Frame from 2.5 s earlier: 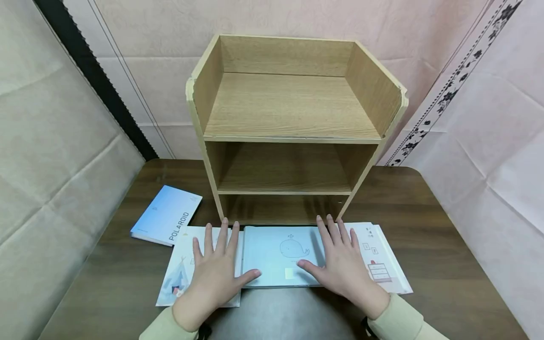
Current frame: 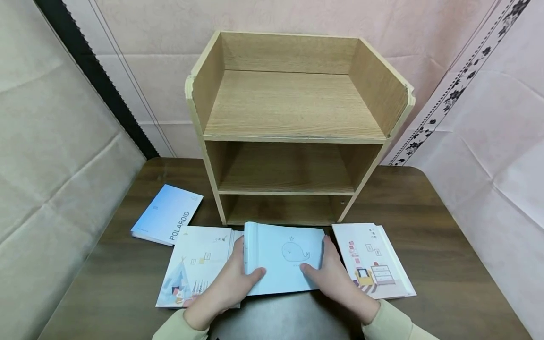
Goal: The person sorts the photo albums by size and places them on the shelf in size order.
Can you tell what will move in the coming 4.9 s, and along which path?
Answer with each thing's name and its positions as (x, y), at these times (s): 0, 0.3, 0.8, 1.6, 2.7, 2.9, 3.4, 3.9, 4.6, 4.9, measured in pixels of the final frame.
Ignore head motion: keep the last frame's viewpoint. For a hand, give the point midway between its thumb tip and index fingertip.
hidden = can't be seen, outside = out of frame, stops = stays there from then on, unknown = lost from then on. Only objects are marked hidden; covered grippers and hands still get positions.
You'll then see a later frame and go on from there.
light blue whale photo album: (285, 258) (283, 255) (277, 249) (277, 237) (297, 173) (299, 162) (299, 152) (303, 150) (304, 141) (302, 133)
left hand: (254, 249) (248, 244) (238, 240) (232, 233) (233, 189) (234, 177) (235, 171) (240, 176) (241, 165) (239, 153)
right hand: (312, 248) (315, 244) (313, 244) (317, 241) (346, 189) (348, 181) (353, 173) (362, 164) (371, 154) (371, 152)

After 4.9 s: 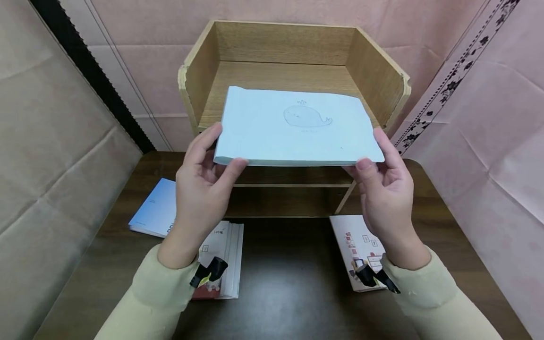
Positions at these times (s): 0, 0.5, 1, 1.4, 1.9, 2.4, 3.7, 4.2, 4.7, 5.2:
light blue whale photo album: (298, 125) (297, 112) (291, 102) stops
white photo album with tent picture: (207, 255) (207, 255) (207, 255) (207, 255) (207, 255) (207, 255) (207, 255) (204, 253) (212, 253) (235, 256)
left hand: (233, 144) (242, 133) (239, 122) (241, 118) (233, 163) (224, 206) (188, 242) (189, 240) (196, 243) (213, 241)
right hand: (366, 143) (360, 129) (352, 120) (351, 117) (345, 153) (302, 199) (254, 233) (241, 240) (245, 240) (257, 237)

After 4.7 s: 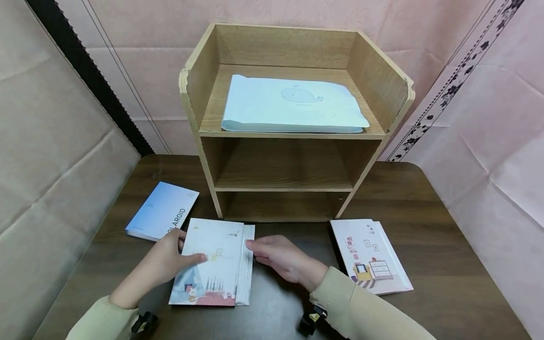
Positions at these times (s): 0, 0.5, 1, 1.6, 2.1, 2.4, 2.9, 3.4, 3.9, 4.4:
white photo album with tent picture: (214, 262) (237, 264) (257, 249) (272, 228) (273, 224) (269, 217) (264, 196) (266, 192) (264, 184) (261, 182)
left hand: (195, 248) (213, 246) (231, 235) (249, 239) (249, 235) (244, 229) (239, 209) (243, 206) (242, 205) (237, 203)
right hand: (245, 245) (258, 242) (278, 228) (293, 213) (295, 209) (293, 214) (288, 215) (289, 210) (291, 201) (289, 200)

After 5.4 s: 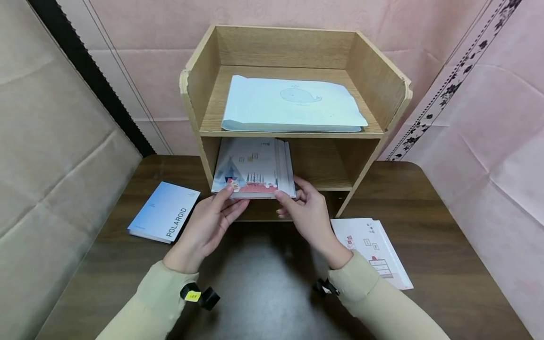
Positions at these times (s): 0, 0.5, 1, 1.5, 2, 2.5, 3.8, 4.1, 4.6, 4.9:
white photo album with furniture picture: (371, 253) (371, 253) (371, 253) (371, 253) (371, 253) (371, 253) (358, 253) (357, 252) (357, 254) (362, 255)
left hand: (232, 186) (235, 185) (236, 189) (261, 215) (279, 233) (300, 244) (339, 260) stops
right hand: (282, 183) (281, 177) (289, 178) (308, 203) (339, 222) (365, 232) (375, 241) (372, 242) (373, 243) (377, 242)

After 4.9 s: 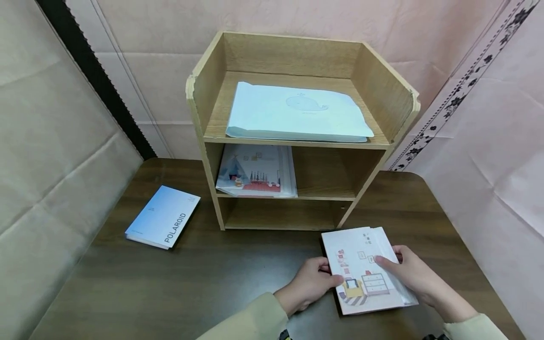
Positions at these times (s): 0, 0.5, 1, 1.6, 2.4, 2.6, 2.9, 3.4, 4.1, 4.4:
white photo album with furniture picture: (367, 268) (371, 272) (361, 261) (344, 245) (328, 234) (322, 230) (317, 217) (318, 208) (321, 198) (322, 197)
left hand: (340, 275) (337, 272) (325, 261) (320, 262) (310, 254) (306, 250) (301, 239) (298, 229) (300, 219) (300, 216)
right hand: (380, 253) (379, 252) (375, 249) (366, 237) (349, 226) (347, 228) (346, 229) (345, 224) (343, 219) (346, 215)

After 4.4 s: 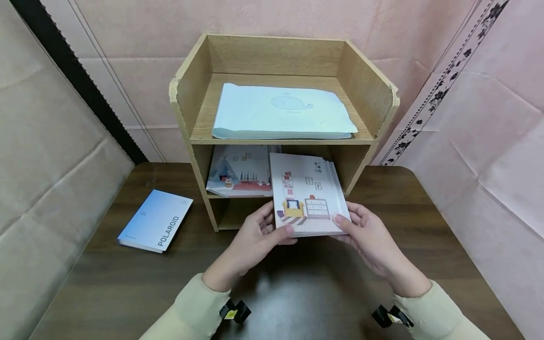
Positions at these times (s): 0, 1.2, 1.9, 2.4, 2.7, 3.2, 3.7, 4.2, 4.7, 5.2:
white photo album with furniture picture: (309, 194) (308, 180) (307, 174) (306, 171) stops
left hand: (289, 213) (289, 202) (283, 199) (284, 202) (287, 203) (287, 204) (282, 218) (256, 231) (217, 237) (183, 234)
right hand: (335, 210) (333, 206) (338, 200) (343, 196) (345, 191) (344, 188) (331, 207) (303, 220) (276, 228) (241, 236)

